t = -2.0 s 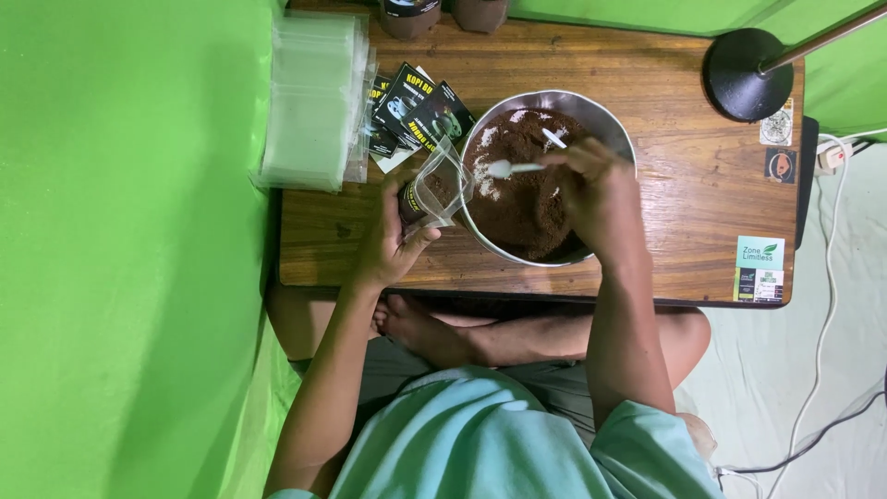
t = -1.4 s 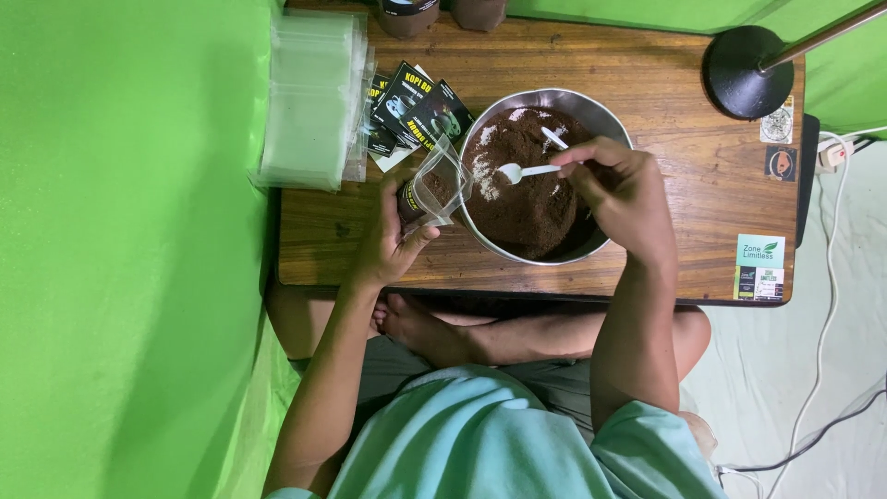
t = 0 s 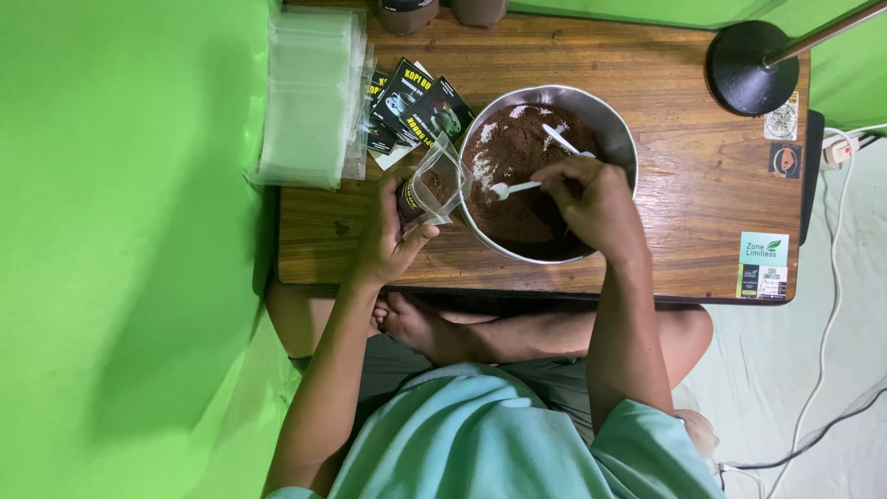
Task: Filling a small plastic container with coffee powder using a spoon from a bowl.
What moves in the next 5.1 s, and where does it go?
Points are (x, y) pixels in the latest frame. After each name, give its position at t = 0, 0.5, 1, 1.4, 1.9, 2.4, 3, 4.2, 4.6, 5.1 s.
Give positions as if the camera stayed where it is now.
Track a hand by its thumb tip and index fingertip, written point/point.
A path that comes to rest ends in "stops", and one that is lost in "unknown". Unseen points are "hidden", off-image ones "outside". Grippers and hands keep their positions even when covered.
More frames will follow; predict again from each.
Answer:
white plastic spoon: (518, 187) (522, 168) (479, 170) (522, 188) (534, 181) (494, 169) (524, 182) (469, 174) (526, 174) (531, 188)
right hand: (553, 187)/(537, 182) (569, 167)/(553, 165) (549, 173)/(519, 175) (556, 186)/(542, 186) (578, 179)/(559, 174) (551, 167)/(523, 162) (563, 180)/(543, 175) (543, 171)/(501, 171) (572, 172)/(548, 169) (575, 189)/(556, 180)

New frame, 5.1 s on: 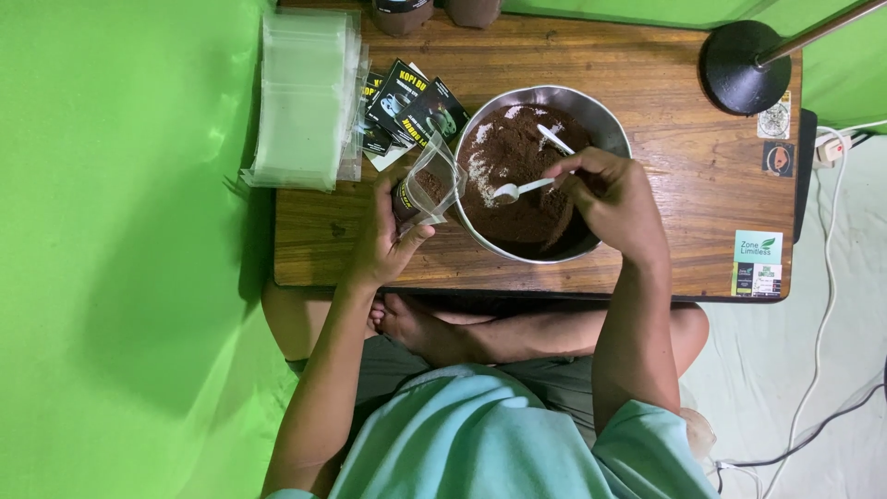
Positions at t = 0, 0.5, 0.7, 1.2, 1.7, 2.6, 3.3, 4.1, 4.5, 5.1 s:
white plastic spoon: (527, 187) (480, 170) (472, 169) (508, 169) (527, 167) (500, 163) (518, 147) (422, 215) (418, 196) (420, 191)
left hand: (439, 228)/(417, 172) (444, 231)/(421, 176) (443, 229)/(418, 174) (441, 229)/(418, 172) (441, 228)/(417, 171) (444, 228)/(421, 175) (444, 228)/(418, 177) (442, 220)/(404, 162) (446, 216)/(417, 157) (447, 200)/(423, 155)
right hand: (570, 188)/(552, 179) (540, 169)/(512, 164) (542, 170)/(508, 166) (545, 170)/(530, 169) (569, 167)/(552, 161) (536, 166)/(518, 162) (566, 142)/(551, 144) (444, 159)/(440, 171) (450, 161)/(438, 167) (470, 155)/(474, 164)

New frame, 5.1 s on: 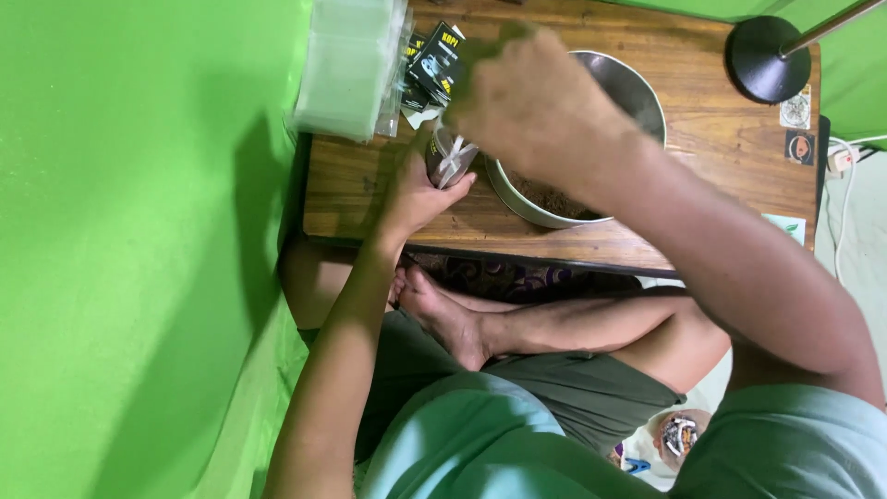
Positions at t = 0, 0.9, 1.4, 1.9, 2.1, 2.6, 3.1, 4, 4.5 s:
white plastic spoon: (456, 148) (463, 127) (453, 141) hidden hidden hidden (449, 151) hidden hidden
clear plastic coffee pouch with black label: (450, 158) (454, 152) (448, 162) (438, 178) (436, 183) (445, 171) (441, 168) (439, 178) (438, 182)
left hand: (472, 177)/(453, 128) (470, 185)/(454, 127) (470, 184)/(457, 133) (463, 184)/(446, 162) (466, 186)/(448, 175) (474, 188)/(455, 142) (467, 187)/(452, 156) (467, 188)/(457, 162) (468, 189)/(460, 179)
right hand: (509, 113)/(513, 120) (515, 80)/(511, 80) (489, 98)/(488, 105) (485, 124)/(479, 122) (486, 138)/(493, 147) (501, 132)/(488, 132) (497, 123)/(489, 127) (502, 117)/(523, 133) (490, 124)/(490, 136)

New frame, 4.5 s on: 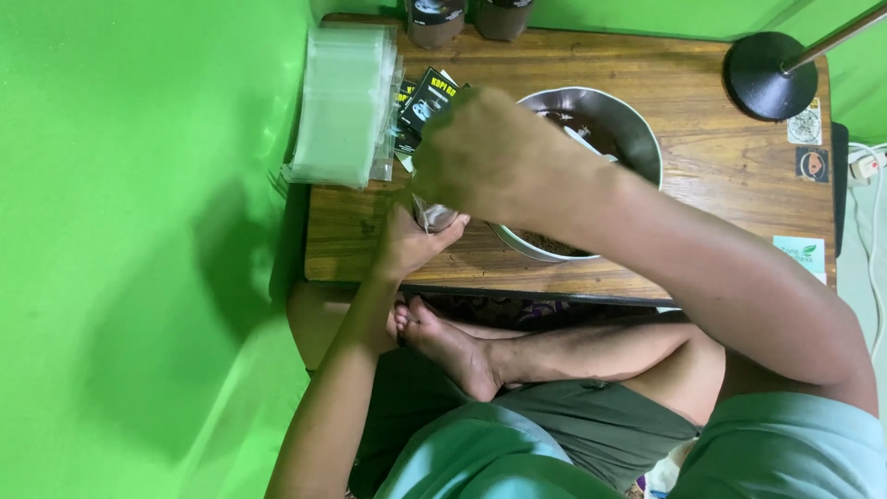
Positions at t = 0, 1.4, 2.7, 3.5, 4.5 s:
left hand: (464, 219)/(455, 210) (463, 224)/(454, 210) (458, 221)/(447, 219) (459, 222)/(431, 171) (458, 217)/(430, 175)
right hand: (474, 160)/(474, 172) (477, 155)/(497, 166) (508, 151)/(504, 169) (464, 138)/(488, 158) (502, 165)/(504, 171)

